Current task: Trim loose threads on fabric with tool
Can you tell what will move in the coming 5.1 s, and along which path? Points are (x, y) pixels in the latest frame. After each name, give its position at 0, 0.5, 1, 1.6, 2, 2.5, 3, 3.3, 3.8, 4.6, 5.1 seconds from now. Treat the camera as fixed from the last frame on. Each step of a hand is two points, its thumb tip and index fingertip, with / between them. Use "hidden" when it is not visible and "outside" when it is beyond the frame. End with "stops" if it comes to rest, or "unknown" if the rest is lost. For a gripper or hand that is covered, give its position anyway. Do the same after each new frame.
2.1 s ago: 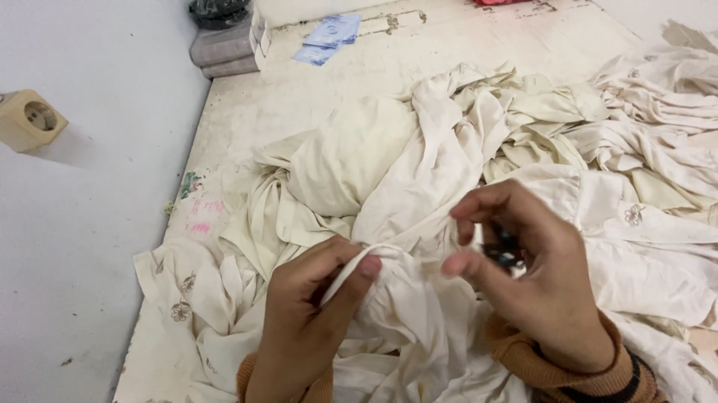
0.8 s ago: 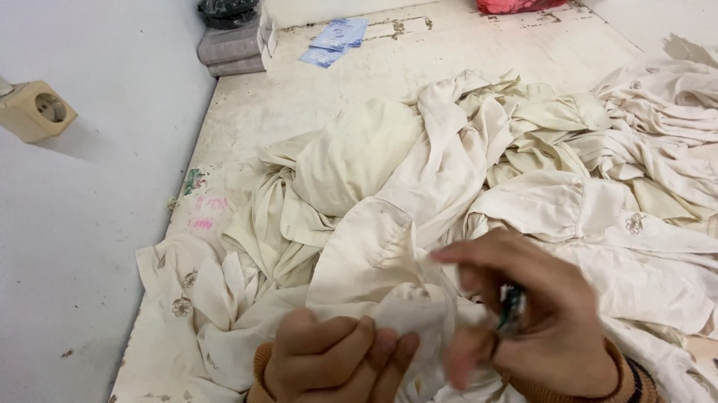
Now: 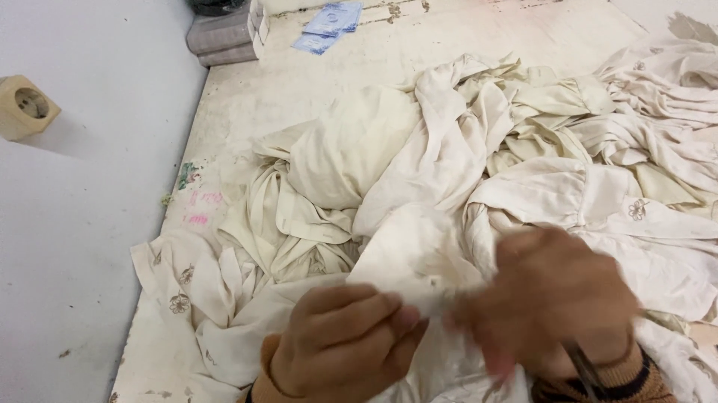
black and teal thread snips: (579, 360) (493, 283) (502, 277) (475, 299) (509, 318) (517, 342) (471, 310) (466, 317) (459, 312) (532, 376) (502, 371)
cream blouse with cuffed sleeve: (404, 269) (395, 276) (394, 279) (389, 302) (384, 277) (397, 279) (391, 281) (393, 284) (380, 288) (396, 282) (397, 295)
left hand: (424, 321)/(402, 325) (404, 341)/(398, 356) (407, 333)/(396, 355) (295, 376)/(325, 325) (376, 294)/(372, 334) (418, 323)/(406, 345) (414, 329)/(413, 322) (418, 332)/(415, 336) (404, 334)/(403, 314) (397, 330)/(399, 316) (437, 338)/(426, 331)
right hand: (490, 302)/(488, 318) (469, 292)/(458, 285) (495, 304)/(472, 297) (422, 279)/(419, 276) (461, 281)/(461, 281) (464, 336)/(457, 323) (473, 302)/(459, 299) (482, 307)/(466, 301) (472, 311)/(450, 307) (480, 328)/(476, 319) (459, 331)/(459, 336)

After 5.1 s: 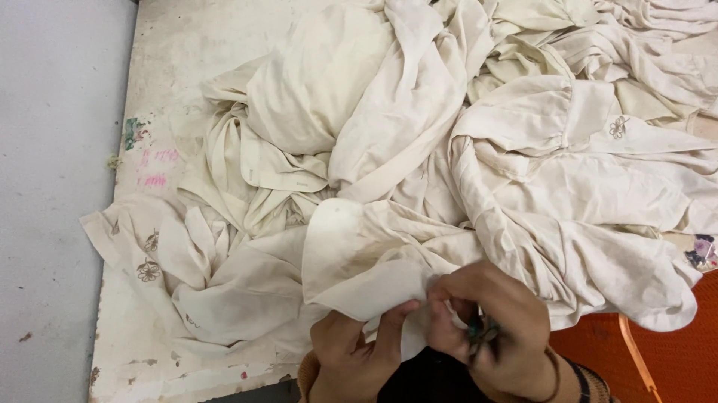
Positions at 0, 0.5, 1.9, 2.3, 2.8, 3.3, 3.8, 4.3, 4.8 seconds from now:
black and teal thread snips: (479, 334) (499, 294) (489, 320) (501, 342) (440, 297) (536, 225) (490, 326) (478, 323) (479, 292)
left hand: (410, 302)/(399, 297) (375, 303)/(366, 287) (394, 332)/(419, 299) (377, 298)/(376, 324) (382, 309)/(389, 323) (370, 300)/(380, 292) (325, 274)/(309, 228) (369, 287)/(338, 248) (356, 287)/(314, 250)
right hand: (432, 296)/(432, 301) (516, 316)/(472, 271) (445, 304)/(426, 310) (469, 363)/(471, 320) (441, 282)/(431, 290) (492, 191)/(504, 191) (432, 315)/(446, 296) (428, 309)/(431, 292) (455, 303)/(452, 286)

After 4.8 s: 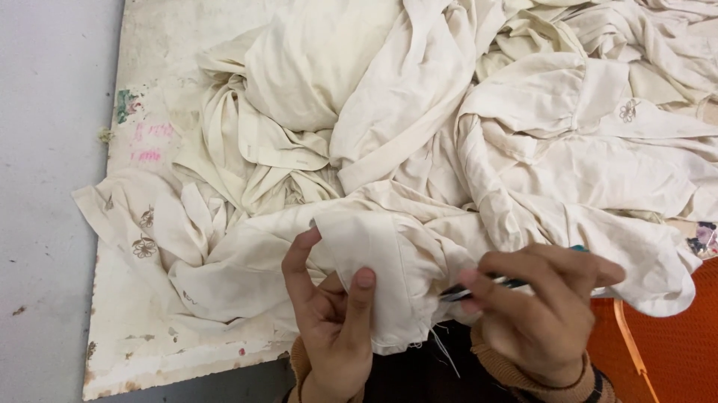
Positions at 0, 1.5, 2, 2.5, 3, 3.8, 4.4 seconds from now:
black and teal thread snips: (494, 283) (515, 264) (659, 216) (506, 323) (470, 287) (500, 324) (463, 385)
left hand: (364, 275)/(320, 235) (371, 309)/(392, 316) (385, 299)/(359, 247) (405, 308)/(342, 242) (395, 311)/(333, 239) (400, 307)/(339, 244) (393, 296)/(329, 241)
right hand: (468, 294)/(465, 276) (460, 253)/(457, 261) (641, 161)/(611, 216) (451, 304)/(447, 304) (458, 288)/(454, 283) (491, 339)/(490, 296) outside/(450, 353)

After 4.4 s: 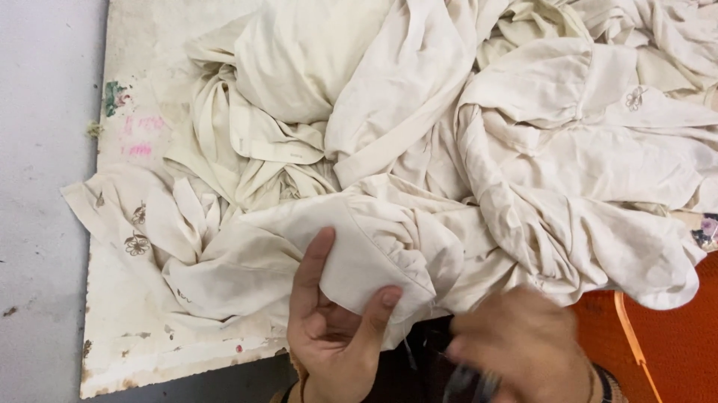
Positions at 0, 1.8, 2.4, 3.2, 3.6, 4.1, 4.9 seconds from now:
black and teal thread snips: (469, 383) (606, 298) (517, 328) (508, 328) (477, 299) (492, 350) (476, 290)
left hand: (396, 292)/(329, 235) (435, 355)/(406, 369) (394, 294)/(404, 306) (410, 296)/(429, 295) (407, 299)/(423, 299) (418, 299)/(435, 297) (411, 300)/(422, 308)
right hand: outside/(454, 349) (541, 333)/(545, 270) (442, 316)/(452, 282) (515, 350)/(487, 306) (466, 304)/(462, 287) (437, 319)/(452, 299) (483, 287)/(481, 276)

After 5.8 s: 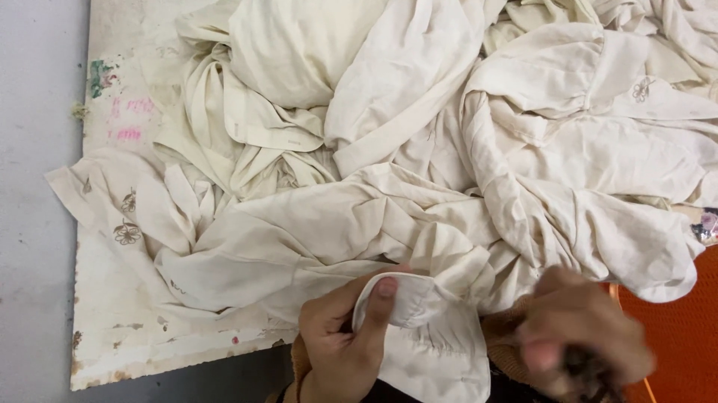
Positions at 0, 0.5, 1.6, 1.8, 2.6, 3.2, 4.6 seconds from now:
black and teal thread snips: (583, 367) (506, 292) (485, 320) (486, 307) (482, 278) (475, 320) (493, 293)
cream blouse with cuffed sleeve: (359, 235) (372, 253) (361, 235) (360, 234) (360, 233) stops
left hand: (390, 286)/(407, 276) (321, 240)/(332, 232) (417, 288)/(407, 281) (396, 280)/(404, 275) (403, 303)/(406, 300) (420, 306)/(408, 299) (410, 314)/(407, 307)
right hand: (509, 361)/(514, 340) (456, 291)/(446, 272) (420, 342)/(441, 298) (430, 293)/(428, 271) (433, 278)/(436, 268) (491, 338)/(482, 279) (475, 300)/(438, 295)

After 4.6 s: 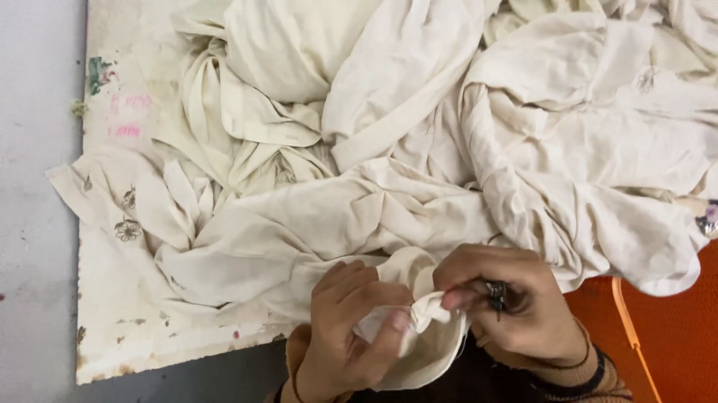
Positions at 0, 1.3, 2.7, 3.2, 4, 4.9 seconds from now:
black and teal thread snips: (496, 296) (491, 308) (530, 383) (471, 322) (498, 370) (497, 338)
left hand: (412, 318)/(409, 309) (407, 308)/(424, 319) (425, 313)/(430, 322) (418, 311)/(428, 317) (389, 273)/(378, 251) (417, 311)/(438, 283)
right hand: (478, 303)/(440, 298) (480, 318)/(467, 290) (478, 386)/(470, 360) (464, 327)/(464, 307) (459, 338)/(449, 319) (430, 323)/(442, 286)

